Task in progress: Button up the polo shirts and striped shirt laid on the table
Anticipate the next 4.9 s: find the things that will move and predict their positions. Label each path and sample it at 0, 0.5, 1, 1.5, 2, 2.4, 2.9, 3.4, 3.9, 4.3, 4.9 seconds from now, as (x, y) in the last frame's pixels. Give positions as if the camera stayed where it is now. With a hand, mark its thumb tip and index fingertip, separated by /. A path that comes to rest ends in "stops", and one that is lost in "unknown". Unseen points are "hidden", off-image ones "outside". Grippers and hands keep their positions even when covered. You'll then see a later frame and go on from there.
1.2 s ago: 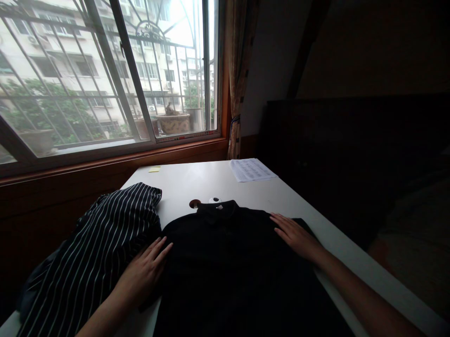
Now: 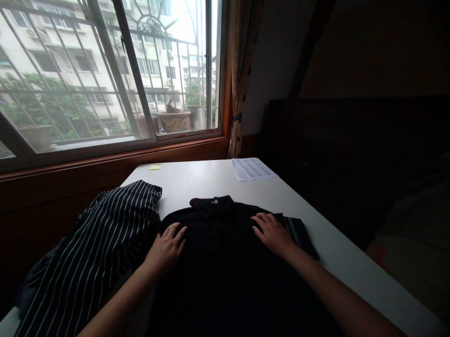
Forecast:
black polo shirt with grey-striped cuffs: (226, 263) (223, 252) (223, 252) (223, 252) (223, 252) (223, 255) (223, 256) (223, 258) (223, 260) (224, 262) (221, 259)
left hand: (183, 240)/(188, 227) (184, 225)/(186, 213) (185, 225)/(186, 213) (185, 225)/(187, 212) (186, 226)/(186, 213) (185, 230)/(186, 215) unknown
right hand: (255, 227)/(251, 218) (247, 212)/(244, 204) (247, 212)/(244, 203) unknown

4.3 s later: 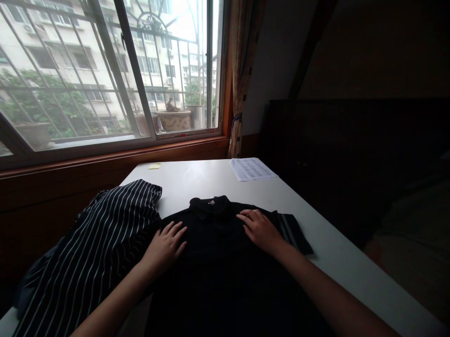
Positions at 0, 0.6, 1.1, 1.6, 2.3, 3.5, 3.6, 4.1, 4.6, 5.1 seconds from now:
black polo shirt with grey-striped cuffs: (224, 262) (220, 258) (221, 250) (221, 250) (222, 248) (221, 250) stops
left hand: (185, 242)/(189, 228) (209, 227)/(210, 229) (217, 241)/(220, 237) (215, 240)/(217, 240) (215, 235)/(215, 235) (217, 239)/(214, 245) (217, 240)/(214, 245) (217, 243)/(221, 240) (217, 241)/(222, 238) (217, 242)/(220, 242)
right hand: (247, 225)/(237, 216) (226, 237)/(222, 237) (228, 236)/(225, 236) (229, 234)/(226, 235) (231, 230)/(227, 232) (227, 237)/(224, 239) (227, 237)/(224, 239) (224, 238)/(226, 239) stops

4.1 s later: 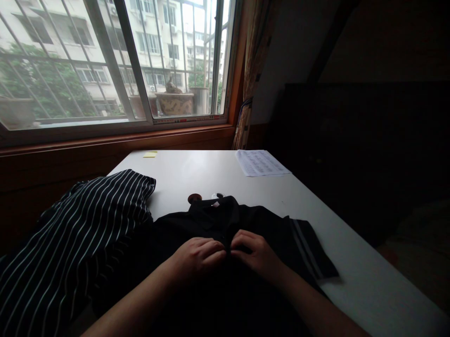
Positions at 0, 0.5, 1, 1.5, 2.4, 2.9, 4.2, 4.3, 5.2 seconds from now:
left hand: (221, 260)/(227, 255) (222, 257)/(229, 253) (221, 258)/(226, 257) (221, 255)/(223, 258) (220, 257)/(224, 257) (221, 253)/(222, 252) (221, 251)/(219, 248) (220, 252)/(220, 249) (222, 254)/(220, 252)

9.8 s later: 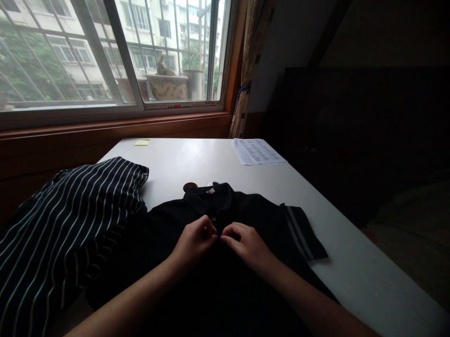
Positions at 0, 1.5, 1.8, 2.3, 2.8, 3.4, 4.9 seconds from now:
black polo shirt with grey-striped cuffs: (219, 256) (220, 256) (220, 256) (221, 255) (219, 254) (219, 253) (220, 244)

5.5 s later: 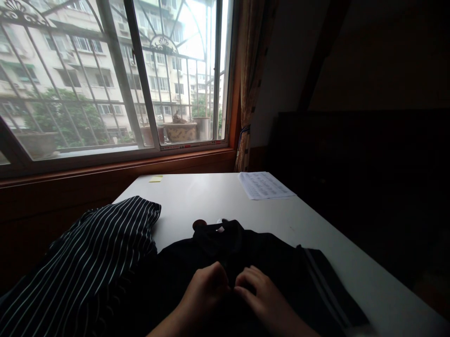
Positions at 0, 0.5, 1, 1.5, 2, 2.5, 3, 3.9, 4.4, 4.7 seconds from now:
black polo shirt with grey-striped cuffs: (232, 295) (232, 294) (232, 295) (232, 294) (232, 294) (232, 303) (233, 310) (233, 314) stops
left hand: (226, 290)/(225, 288) (224, 291)/(225, 287) (224, 292)/(224, 288) (223, 291)/(224, 289) (222, 291)/(224, 287) (224, 288)/(225, 284) (226, 286)/(224, 283) (225, 282)/(221, 281) (227, 290)/(235, 289) (228, 295)/(236, 291)
right hand: (238, 287)/(239, 293) (238, 288)/(238, 292) (237, 288)/(238, 293) (237, 288)/(238, 293) (237, 287)/(238, 294) (237, 287)/(238, 293) (236, 286)/(237, 292) (239, 280)/(239, 285) (245, 277)/(243, 273) (249, 273)/(244, 271)

